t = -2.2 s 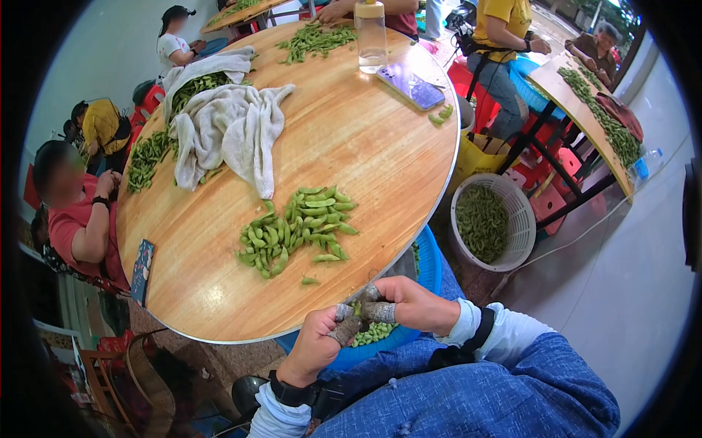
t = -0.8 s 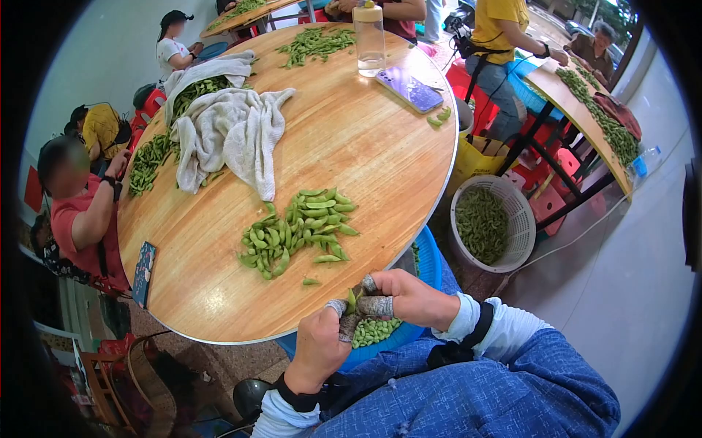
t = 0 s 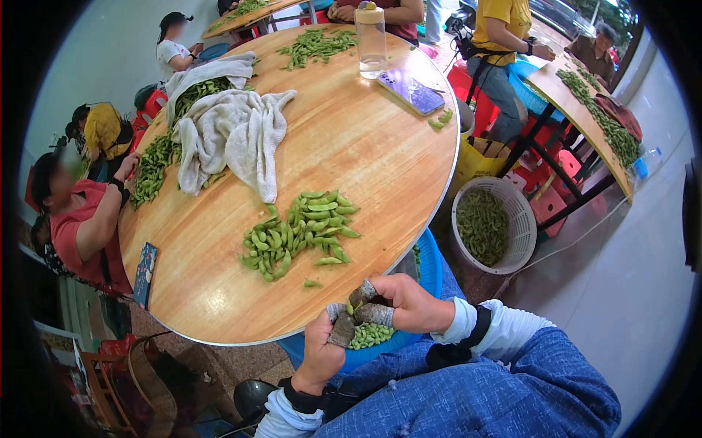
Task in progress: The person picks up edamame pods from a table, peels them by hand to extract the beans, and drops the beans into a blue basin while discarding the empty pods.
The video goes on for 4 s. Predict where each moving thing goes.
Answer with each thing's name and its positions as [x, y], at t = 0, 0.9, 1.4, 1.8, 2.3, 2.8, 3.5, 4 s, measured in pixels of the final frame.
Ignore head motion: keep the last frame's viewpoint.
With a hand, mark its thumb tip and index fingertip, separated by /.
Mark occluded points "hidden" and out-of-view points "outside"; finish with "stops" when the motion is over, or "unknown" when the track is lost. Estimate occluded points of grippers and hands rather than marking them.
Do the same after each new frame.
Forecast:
green edamame pod: [350, 309] [345, 312] [341, 308] [343, 309] [353, 310] [344, 310] [347, 297] [383, 272]
left hand: [351, 318]/[356, 311] [334, 313]/[346, 316] [344, 320]/[341, 308] [334, 310]/[336, 303] [352, 320]/[353, 312] [342, 320]/[345, 302] [338, 316]/[344, 309] [344, 316]/[348, 311]
right hand: [360, 314]/[354, 311] [360, 320]/[354, 312] [365, 323]/[351, 312] [360, 315]/[355, 306] [364, 313]/[356, 305] [357, 318]/[352, 308] [355, 295]/[347, 290] [402, 257]/[398, 247]

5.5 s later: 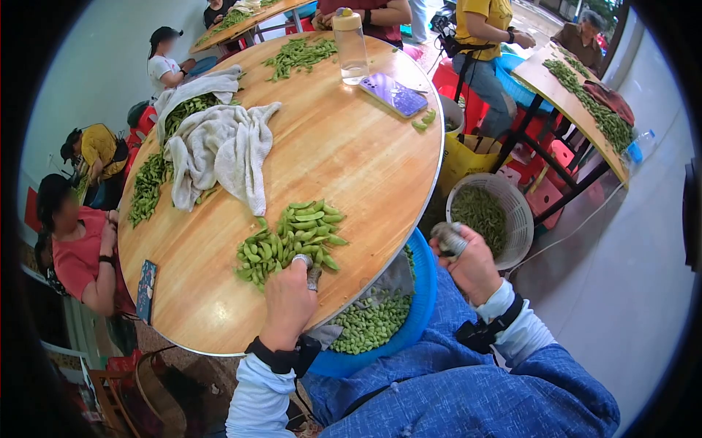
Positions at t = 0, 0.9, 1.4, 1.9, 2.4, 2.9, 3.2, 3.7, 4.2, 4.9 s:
small green edamame pod: hidden [339, 295] [334, 302] [341, 310] [347, 317] [351, 317] [348, 316] [336, 318] [339, 324] [443, 232]
left hand: [313, 274]/[306, 270] [342, 307]/[334, 301] [340, 314]/[343, 308] [343, 329]/[344, 319] [351, 331]/[350, 326] [350, 338]/[349, 330] [351, 330]/[342, 321] [320, 313]/[331, 323] [339, 329]/[346, 322] [323, 308]/[323, 294]
right hand: [445, 231]/[437, 229] [349, 293]/[336, 288] [346, 300]/[339, 300] [350, 312]/[341, 312] [354, 315]/[345, 317] [358, 319]/[351, 320] [355, 309]/[349, 310] [349, 316]/[335, 313] [353, 329]/[348, 323] [454, 238]/[456, 223]

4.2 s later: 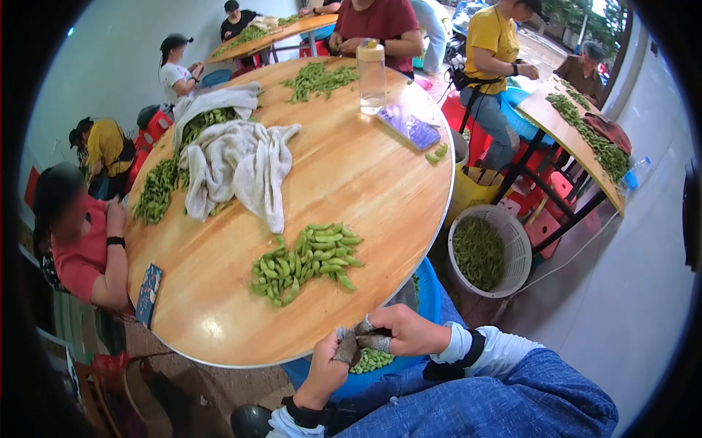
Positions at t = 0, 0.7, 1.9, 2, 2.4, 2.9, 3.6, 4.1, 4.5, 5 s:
small green edamame pod: [356, 338] [453, 257] hidden hidden hidden hidden hidden hidden hidden hidden
green edamame pod: hidden hidden [355, 321] [356, 323] [358, 327] [357, 327] [355, 328] [358, 340] [438, 278] hidden
green edamame pod: [346, 281] [346, 281] [346, 281] [346, 281] [346, 281] [346, 281] [346, 281] [346, 281] [346, 281] [353, 299]
left hand: [355, 344]/[362, 338] [340, 324]/[341, 311] [350, 331]/[354, 332] [353, 331]/[357, 333] [357, 340]/[360, 335] [357, 336]/[352, 334] [351, 334]/[352, 338] [354, 350]/[362, 336] [384, 366]/[384, 341] [340, 283]/[346, 271]
right hand: [370, 344]/[366, 338] [462, 263]/[463, 249] [363, 324]/[356, 324] [364, 324]/[358, 328] [367, 327]/[362, 331] [365, 329]/[360, 331] [364, 333]/[368, 330] [377, 349]/[375, 343] [451, 268]/[455, 255] [418, 291]/[411, 274]

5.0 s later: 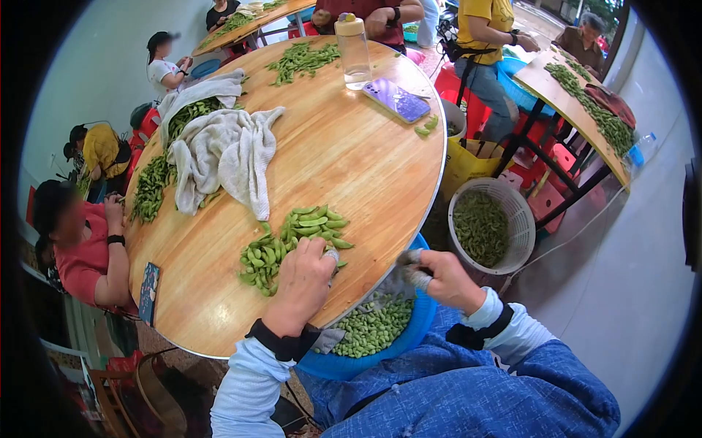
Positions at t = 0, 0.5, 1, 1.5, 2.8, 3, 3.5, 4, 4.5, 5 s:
green edamame pod: [339, 283] [347, 305] [347, 308] [349, 307] [348, 316] [348, 320] [344, 320] [355, 326] [405, 286] hidden
left hand: [325, 269]/[331, 257] [344, 316]/[347, 308] [341, 319]/[346, 320] [348, 323]/[352, 319] [350, 330]/[362, 316] [341, 330]/[354, 319] [349, 328]/[343, 312] [357, 332]/[354, 320] [369, 339]/[370, 321] [333, 257]/[323, 250]
right hand: [407, 275]/[399, 258] [353, 305]/[346, 302] [355, 312]/[345, 312] [355, 314]/[348, 316] [359, 316]/[358, 312] [360, 318]/[360, 315] [355, 321]/[355, 320] [366, 334]/[365, 328] [415, 288]/[412, 281] [437, 264]/[434, 251]

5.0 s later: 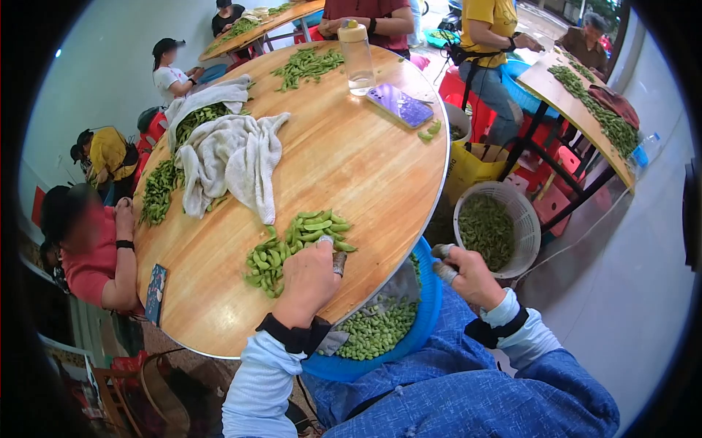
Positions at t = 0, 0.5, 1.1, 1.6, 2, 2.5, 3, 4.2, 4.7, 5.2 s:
green edamame pod: hidden hidden [340, 291] [343, 304] [347, 312] [350, 317] [353, 311] [353, 325] [345, 315] [337, 314]
left hand: [336, 260]/[326, 253] [320, 296]/[313, 290] [329, 301]/[326, 294] [336, 318]/[343, 316] [352, 329]/[349, 315] [356, 333]/[354, 321] [350, 331]/[343, 314] [353, 337]/[352, 328] [343, 327]/[341, 316] [341, 318]/[332, 302]
right hand: [438, 267]/[436, 254] [390, 290]/[382, 280] [365, 295]/[352, 283] [359, 310]/[346, 290] [356, 317]/[348, 316] [357, 322]/[347, 318] [358, 313]/[351, 312] [362, 329]/[355, 323] [352, 318]/[347, 312] [347, 321]/[339, 307]

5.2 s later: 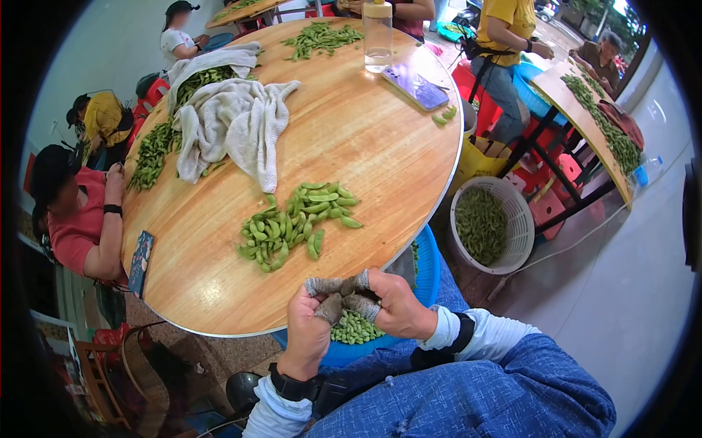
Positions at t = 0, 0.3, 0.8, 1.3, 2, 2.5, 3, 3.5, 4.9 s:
green edamame pod: [341, 293] [343, 296] [356, 297] hidden hidden hidden hidden hidden hidden
green edamame pod: hidden hidden [335, 308] [350, 319] [344, 307] [345, 287] [350, 290] [352, 293] [347, 297]
left hand: [345, 298]/[336, 280] [344, 304]/[337, 282] [337, 312]/[323, 279] [365, 332]/[333, 290] [347, 321]/[352, 310] [344, 304]/[339, 292] [341, 310]/[339, 300] [341, 313]/[338, 308] [341, 311]/[348, 296]
right hand: [353, 302]/[345, 287] [353, 289]/[346, 292] [360, 294]/[359, 285] [382, 312]/[366, 293] [356, 304]/[348, 297] [356, 287]/[348, 287] [356, 289]/[351, 288] [358, 289]/[352, 290] [358, 298]/[354, 299]

